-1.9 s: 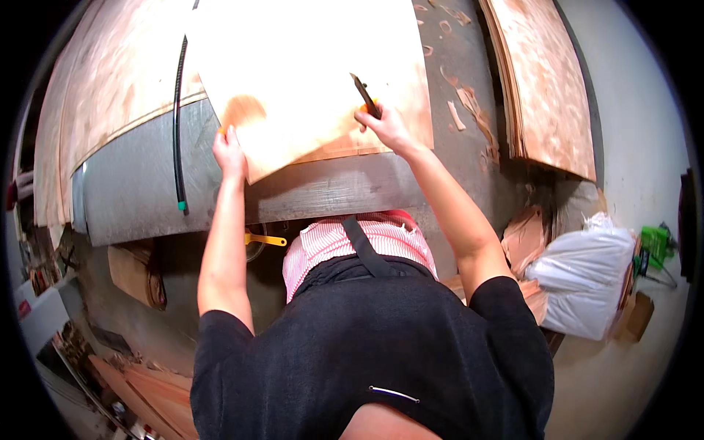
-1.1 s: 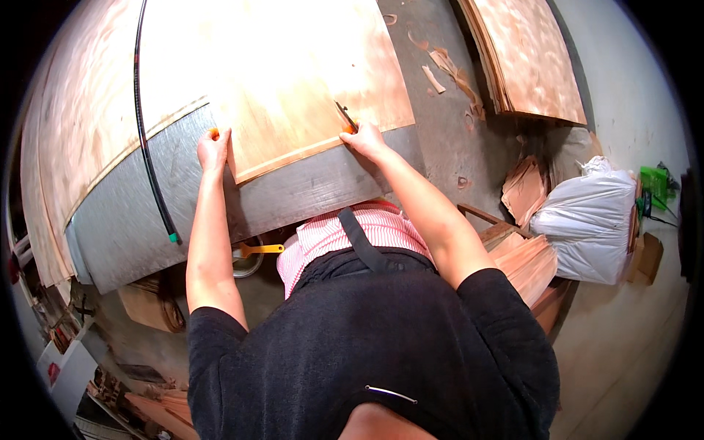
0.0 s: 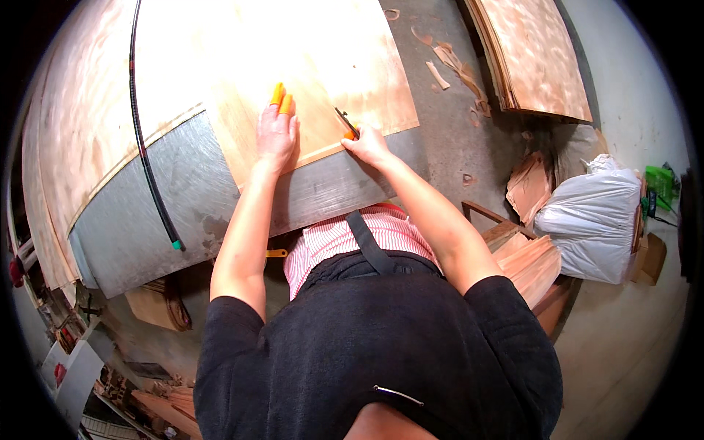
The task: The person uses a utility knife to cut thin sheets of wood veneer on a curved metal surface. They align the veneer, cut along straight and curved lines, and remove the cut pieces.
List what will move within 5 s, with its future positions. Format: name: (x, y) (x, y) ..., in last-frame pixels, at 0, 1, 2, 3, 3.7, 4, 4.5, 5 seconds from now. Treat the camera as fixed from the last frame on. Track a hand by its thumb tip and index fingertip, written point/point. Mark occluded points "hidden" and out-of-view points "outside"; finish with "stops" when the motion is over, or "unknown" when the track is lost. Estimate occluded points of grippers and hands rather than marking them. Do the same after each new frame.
utility knife: (348, 123) (346, 136) (311, 124) (347, 153) (339, 126) (355, 158) (386, 165) (348, 88)
left hand: (292, 119)/(285, 99) (301, 122)/(294, 102) (294, 103)/(297, 86) unknown
right hand: (343, 142)/(353, 138) (344, 148)/(353, 147) (312, 141)/(313, 135) (362, 175)/(352, 164) (358, 138)/(359, 137) (363, 177)/(365, 181) (388, 176)/(393, 168) (340, 105)/(339, 98)

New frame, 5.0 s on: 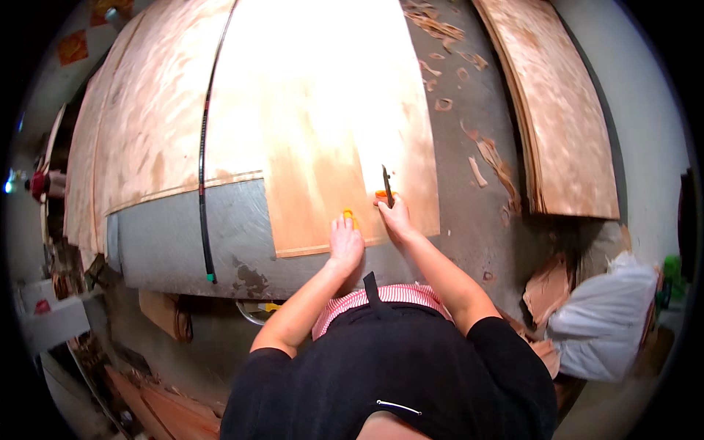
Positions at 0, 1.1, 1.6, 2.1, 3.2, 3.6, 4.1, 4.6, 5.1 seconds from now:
utility knife: (387, 187) (362, 148) (413, 127) (468, 278) (459, 288) (456, 289) (470, 267) (462, 272) (438, 205)
small veneer sheet: (310, 159) (286, 155) (286, 139) stops
white tape strip: hidden hidden hidden hidden hidden (440, 284) (457, 285) (452, 289) (435, 220)
left hand: (358, 232)/(354, 227) (373, 241)/(364, 230) (369, 242)/(363, 238) (355, 240)/(352, 232) (356, 241)/(353, 236) (353, 239)/(349, 229) (353, 237)/(350, 222) (353, 237)/(353, 221) (360, 240)/(353, 226)
right hand: (378, 202)/(378, 195) (355, 166)/(360, 164) (407, 143)/(401, 142) (467, 287)/(461, 288) (465, 293)/(462, 289) (463, 299)/(461, 292) (470, 278)/(464, 283) (467, 293)/(466, 293) (441, 220)/(444, 223)

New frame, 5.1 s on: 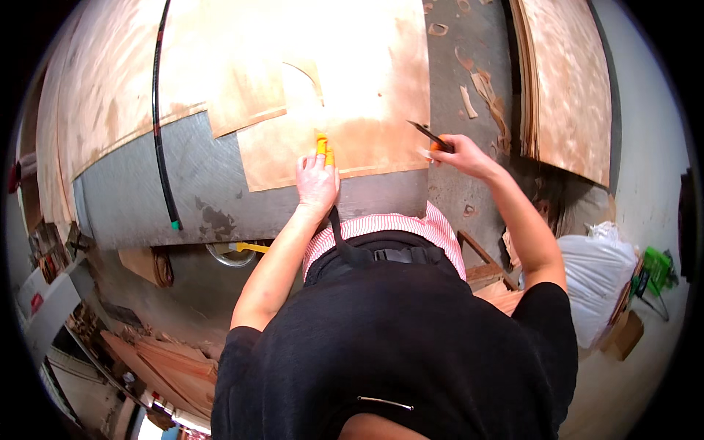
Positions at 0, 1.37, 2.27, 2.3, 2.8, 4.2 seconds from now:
utility knife: (430, 136) (326, 116) (329, 150) (329, 151) (319, 154) (353, 151)
white tape strip: (425, 154) (320, 128) (323, 165) (324, 166) (304, 166) (350, 165)
left hand: (336, 170)/(328, 155) (329, 160)/(319, 134) (332, 201)/(318, 177) (332, 200)/(318, 177) (343, 191)/(318, 166) (359, 191)/(343, 164)
right hand: (433, 155)/(435, 158) (339, 126)/(343, 121) (334, 163)/(335, 158) (334, 163)/(335, 158) (335, 157)/(336, 147) (360, 161)/(371, 151)

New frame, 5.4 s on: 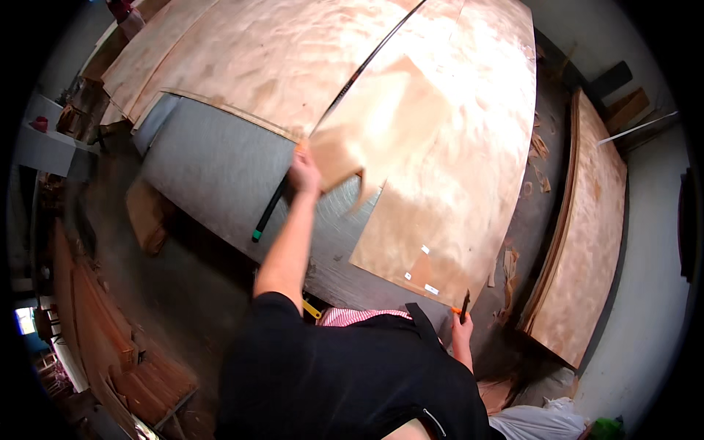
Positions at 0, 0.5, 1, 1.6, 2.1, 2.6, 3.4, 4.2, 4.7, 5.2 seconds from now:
utility knife: (464, 307) (453, 298) (354, 264) (315, 245) (519, 301) (493, 314) (478, 316) (570, 374) (592, 368) (593, 367)
long black rod with green cap: (336, 101) (322, 134) (424, 187) (446, 193) (417, 288) (418, 315) (458, 355) (550, 399) (580, 388) (576, 388)
small veneer sheet: (374, 126) (315, 83) (315, 83) (315, 83) (315, 83) (315, 83) (315, 83) hidden hidden hidden
large veneer sheet: (468, 154) (468, 154) (462, 162) (443, 161) (482, 208) (486, 222) (528, 173) (583, 256) (592, 253) (585, 252)
left hand: (306, 149)/(303, 152) (279, 226)/(267, 213) (386, 322)/(380, 312) (379, 326)/(376, 322) (392, 332)/(388, 339) (412, 324)/(405, 329) (416, 351)/(414, 343) (492, 333)/(484, 330) (507, 304)/(498, 312) (476, 301)/(481, 304)
right hand: (455, 312)/(454, 310) (448, 306)/(448, 299) (375, 266)/(366, 257) (334, 250)/(336, 243) (509, 308)/(508, 302) (488, 324)/(485, 318) (467, 322)/(473, 315) (563, 375)/(561, 381) (584, 369)/(584, 369) (584, 367)/(584, 367)

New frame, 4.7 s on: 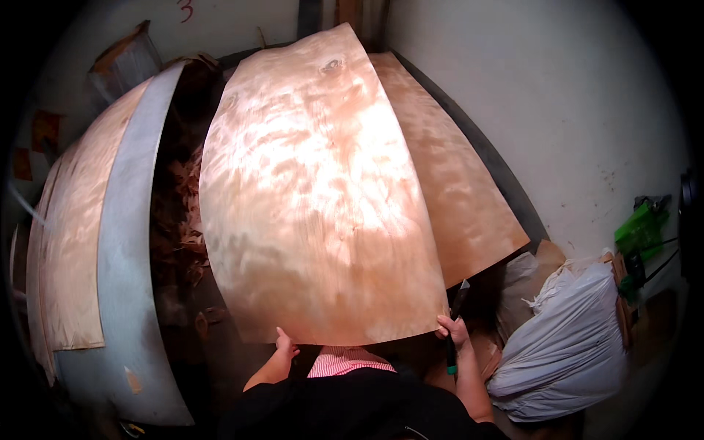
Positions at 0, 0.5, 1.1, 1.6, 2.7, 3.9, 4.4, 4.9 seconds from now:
utility knife: (459, 299) (444, 305) (448, 301) (445, 304) (450, 268) (433, 299) (431, 304) (427, 307)
long black rod with green cap: (451, 352) (435, 361) (444, 360) (446, 356) (463, 311) (440, 332) (437, 335) (434, 336)
large veneer sheet: (319, 187) (314, 193) (313, 184) (304, 177) (296, 221) (331, 273) (330, 291) (333, 297)
left hand: (279, 326)/(291, 336) (254, 344)/(269, 342) (266, 347)/(268, 349) (268, 348)/(269, 353) (259, 355)/(264, 354) (267, 359)/(271, 362) (268, 361)/(271, 361) (263, 363)/(265, 361)
right hand: (439, 317)/(440, 315) (423, 322)/(423, 320) (427, 321)/(428, 320) (429, 316)/(433, 318) (440, 285)/(457, 271) (428, 312)/(439, 302) (427, 314)/(437, 305) (425, 315)/(434, 310)

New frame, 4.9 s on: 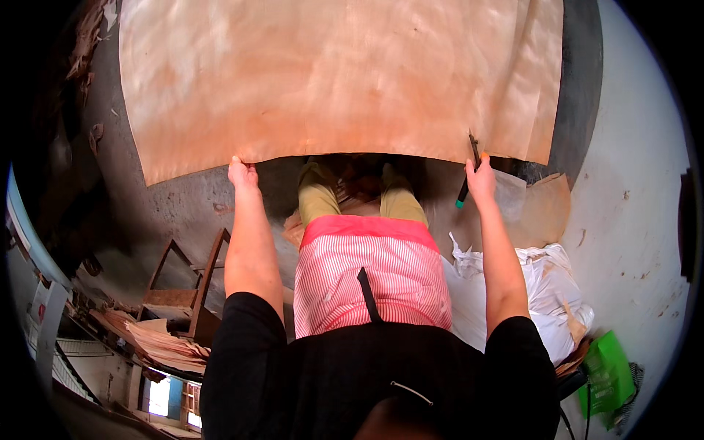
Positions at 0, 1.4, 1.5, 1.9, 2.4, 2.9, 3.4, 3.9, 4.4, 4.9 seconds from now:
long black rod with green cap: (464, 191) (538, 114) (541, 98) (477, 0) (501, 12) (413, 147) (334, 198) (334, 211) (345, 200) (302, 212)
large veneer sheet: (347, 66) outside outside outside outside stops
left hand: (232, 156)/(236, 151) (313, 156)/(298, 155) (332, 158)/(313, 147) (302, 152)/(288, 141) (230, 172)/(223, 162) (264, 240)/(262, 220) (341, 257)/(345, 263) (330, 307)/(334, 313) (345, 291)/(348, 294) (325, 288)/(330, 296)
right hand: (468, 160)/(480, 160) (499, 255)/(502, 260) (497, 258)/(501, 261) (447, 241)/(446, 247) (408, 265)/(403, 266) (334, 352)/(335, 351) (309, 390)/(316, 389) stops

